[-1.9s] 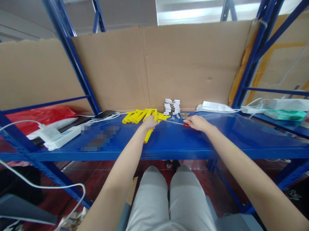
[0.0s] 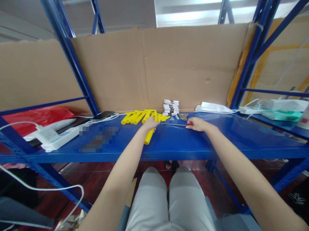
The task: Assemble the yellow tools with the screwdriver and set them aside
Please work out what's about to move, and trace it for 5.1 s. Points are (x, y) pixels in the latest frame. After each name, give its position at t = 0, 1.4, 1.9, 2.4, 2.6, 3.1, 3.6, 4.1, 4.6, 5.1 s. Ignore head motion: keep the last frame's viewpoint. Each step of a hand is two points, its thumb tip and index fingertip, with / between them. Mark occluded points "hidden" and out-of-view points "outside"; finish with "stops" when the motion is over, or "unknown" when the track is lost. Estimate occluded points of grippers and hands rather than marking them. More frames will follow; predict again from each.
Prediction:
yellow T-shaped plastic scraper: (151, 130) (153, 130) (154, 130) (157, 126) stops
left hand: (159, 123)/(159, 123) (160, 123)/(158, 117) (160, 123)/(162, 115) (159, 125)/(165, 120) stops
right hand: (186, 126)/(187, 127) (179, 121)/(177, 123) (174, 119)/(173, 121) (174, 119)/(174, 120) (174, 119)/(174, 120) (175, 120)/(174, 120) (175, 120)/(174, 121) (175, 121)/(174, 122) (172, 120)/(171, 121) (169, 121)/(167, 122)

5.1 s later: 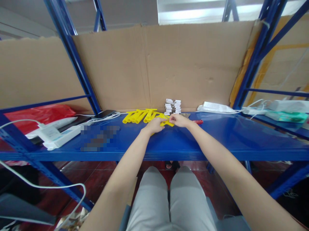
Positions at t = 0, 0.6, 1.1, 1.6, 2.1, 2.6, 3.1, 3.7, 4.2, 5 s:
left hand: (164, 127)/(169, 120) (163, 127)/(167, 119) (163, 127)/(167, 118) (163, 127)/(166, 117) stops

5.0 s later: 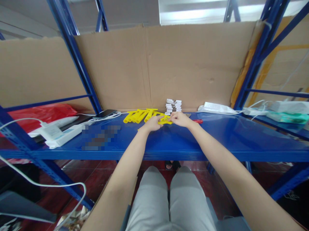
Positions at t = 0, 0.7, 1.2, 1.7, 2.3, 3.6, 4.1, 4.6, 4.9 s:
yellow T-shaped plastic scraper: (156, 124) (157, 124) (155, 125) (158, 125) (158, 127) (159, 127) stops
left hand: (162, 126)/(164, 116) (164, 123)/(169, 118) (161, 112)/(159, 104) (163, 114)/(159, 108) (165, 118)/(162, 112) (165, 119)/(163, 113) (166, 120)/(166, 114) (169, 122)/(169, 116) (170, 121)/(169, 116)
right hand: (169, 119)/(171, 124) (171, 116)/(169, 120) (180, 111)/(178, 112) (186, 117)/(183, 116) (182, 119)/(178, 120) (182, 118)/(180, 118) (173, 114)/(173, 116) stops

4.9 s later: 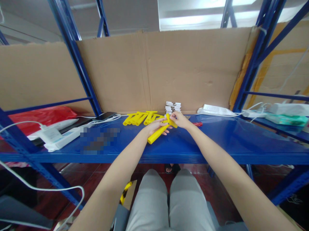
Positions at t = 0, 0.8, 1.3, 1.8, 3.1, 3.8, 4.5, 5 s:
yellow T-shaped plastic scraper: (160, 131) (160, 131) (161, 131) (161, 132) (155, 123) (153, 123) (153, 123) (156, 127)
red-handled screwdriver: (185, 125) (185, 125) (185, 125) (185, 125) (185, 125) (185, 125) (185, 124) (185, 113)
left hand: (169, 123)/(169, 118) (168, 124)/(168, 118) (169, 123)/(169, 118) (170, 124)/(169, 117) (160, 114)/(155, 109) (156, 114)/(150, 109) (156, 115)/(150, 109) (161, 118)/(156, 113)
right hand: (171, 117)/(171, 119) (170, 116)/(171, 117) (169, 117)/(171, 117) (167, 116)/(169, 117) (172, 113)/(173, 111) (184, 128)/(187, 126) (186, 125)/(186, 124) (187, 115)/(187, 114)

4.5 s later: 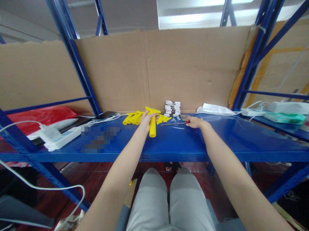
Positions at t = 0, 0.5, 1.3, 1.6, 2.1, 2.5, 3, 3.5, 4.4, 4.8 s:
yellow T-shaped plastic scraper: (153, 123) (156, 126) (157, 127) (157, 128) (157, 128) (157, 129) (157, 129) (154, 129) stops
red-handled screwdriver: (184, 123) (184, 112) (191, 109) (189, 111) (189, 112) (189, 113) (189, 113) (187, 116) (184, 119) (185, 119)
left hand: (155, 114)/(149, 108) (161, 117)/(155, 112) (164, 120)/(159, 113) (164, 121)/(159, 114) (164, 121)/(159, 114) (164, 121)/(159, 114) (164, 122)/(160, 114) (161, 120)/(159, 113) (159, 122)/(158, 114) (159, 122)/(158, 115)
right hand: (185, 124)/(185, 123) (186, 114)/(186, 113) (195, 111)/(193, 110) (193, 112)/(191, 111) (191, 113)/(190, 113) (191, 114)/(190, 113) (191, 114)/(190, 114) (188, 117)/(188, 117) (186, 121)/(187, 121) (186, 121)/(187, 121)

